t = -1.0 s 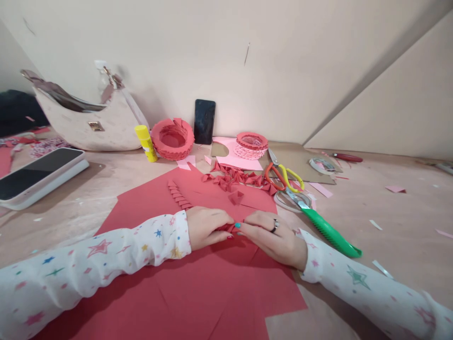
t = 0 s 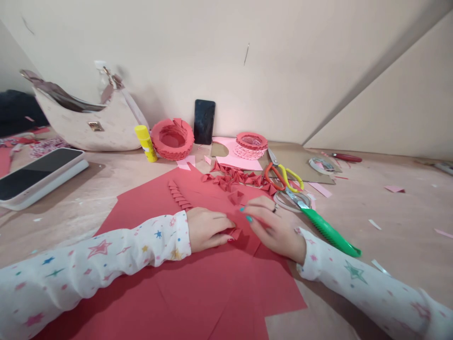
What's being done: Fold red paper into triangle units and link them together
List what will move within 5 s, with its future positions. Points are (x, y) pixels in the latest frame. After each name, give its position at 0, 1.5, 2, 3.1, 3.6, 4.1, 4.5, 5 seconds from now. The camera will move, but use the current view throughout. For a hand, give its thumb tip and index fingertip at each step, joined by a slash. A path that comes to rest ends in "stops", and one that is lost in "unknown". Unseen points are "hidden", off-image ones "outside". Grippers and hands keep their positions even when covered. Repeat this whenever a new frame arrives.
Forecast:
chain of linked red paper triangles: (184, 203) (218, 242) (186, 204) stops
folded red paper triangle unit: (236, 197) (230, 227) (232, 230) (231, 228) stops
left hand: (232, 238)/(233, 228) (223, 222)/(219, 234) (226, 228)/(219, 236) (230, 232)/(223, 236) (224, 236)/(223, 238) (226, 239)/(224, 238) (224, 236)/(224, 238) (229, 236)/(226, 237)
right hand: (251, 217)/(240, 210) (240, 234)/(230, 226) (243, 226)/(231, 223) (238, 239)/(233, 239) (236, 237)/(235, 240) (236, 237)/(236, 240) (236, 236)/(238, 240) (238, 230)/(240, 230)

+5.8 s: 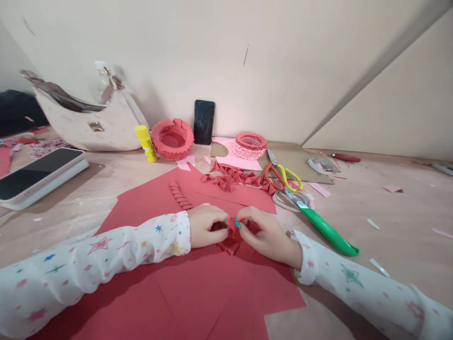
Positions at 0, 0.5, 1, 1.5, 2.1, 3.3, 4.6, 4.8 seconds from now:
folded red paper triangle unit: (233, 226) (234, 218) (235, 215) (234, 214) (234, 214) (231, 215) (231, 223) (230, 223)
left hand: (228, 231)/(229, 234) (226, 219)/(226, 217) (225, 213)/(229, 215) (223, 212)/(228, 214) (224, 214)/(228, 216) (225, 212)/(228, 216) (225, 226)/(227, 222) (227, 227)/(229, 224)
right hand: (242, 225)/(238, 226) (245, 215)/(245, 216) (246, 218)/(244, 217) (244, 220)/(242, 218) (244, 218)/(243, 216) (241, 223)/(239, 218) (239, 234)/(238, 235) (238, 233)/(235, 235)

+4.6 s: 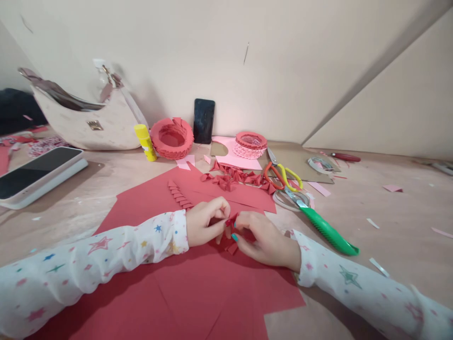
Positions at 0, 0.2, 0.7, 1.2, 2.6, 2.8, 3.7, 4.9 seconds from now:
chain of linked red paper triangles: (185, 203) (185, 203) (185, 203) (216, 239) (210, 221) stops
right hand: (239, 234)/(238, 234) (239, 233)/(235, 235) (245, 229)/(241, 228) (240, 213)/(237, 213) (244, 226)/(238, 224) (243, 230)/(236, 226) (245, 225)/(238, 223) (242, 233)/(232, 229)

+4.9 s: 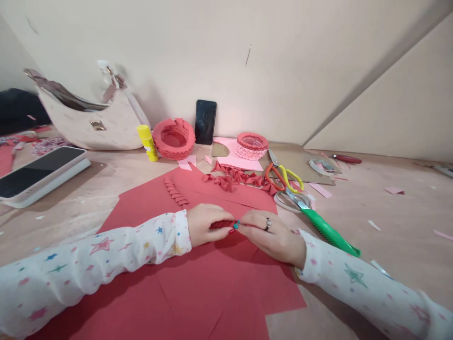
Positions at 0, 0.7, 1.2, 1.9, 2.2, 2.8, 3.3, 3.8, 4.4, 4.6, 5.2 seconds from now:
chain of linked red paper triangles: (214, 225) (205, 223) (216, 229) (222, 222) (226, 219) (229, 220) (229, 209) (232, 207) (228, 208) (229, 205) (227, 201)
right hand: (245, 234)/(235, 230) (246, 237)/(234, 230) (243, 238)/(235, 225) (241, 234)/(230, 221) (237, 226)/(234, 220) (237, 223)/(232, 219) (246, 215)/(237, 211) (244, 207)/(236, 207) (242, 211)/(232, 204) (248, 208)/(240, 198) (245, 216)/(236, 195)

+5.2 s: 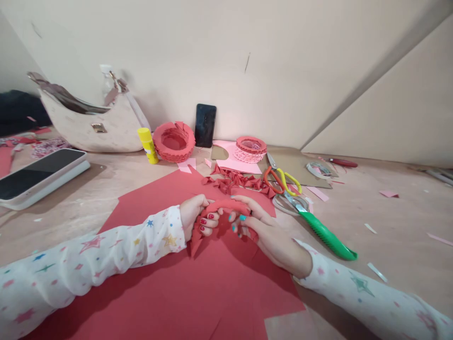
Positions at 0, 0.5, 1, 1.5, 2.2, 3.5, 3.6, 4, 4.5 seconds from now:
chain of linked red paper triangles: (226, 204) (230, 194) (225, 194) (224, 193) (230, 207) (212, 215) stops
folded red paper triangle unit: hidden hidden hidden hidden (251, 189) (233, 214) (233, 213) (233, 217) (232, 222)
left hand: (214, 209)/(220, 212) (215, 195)/(222, 208) (211, 192)/(221, 196) (207, 188)/(216, 192) (219, 206)/(227, 208) (227, 219)/(226, 219) (228, 219)/(226, 219) (226, 219)/(235, 215) (228, 221)/(232, 220)
right hand: (243, 218)/(234, 198) (255, 205)/(247, 191) (246, 214)/(238, 212) (242, 215)/(238, 190) (259, 193)/(250, 183) (243, 218)/(238, 215) (244, 218)/(236, 220) (241, 219)/(233, 219) (240, 223)/(232, 224)

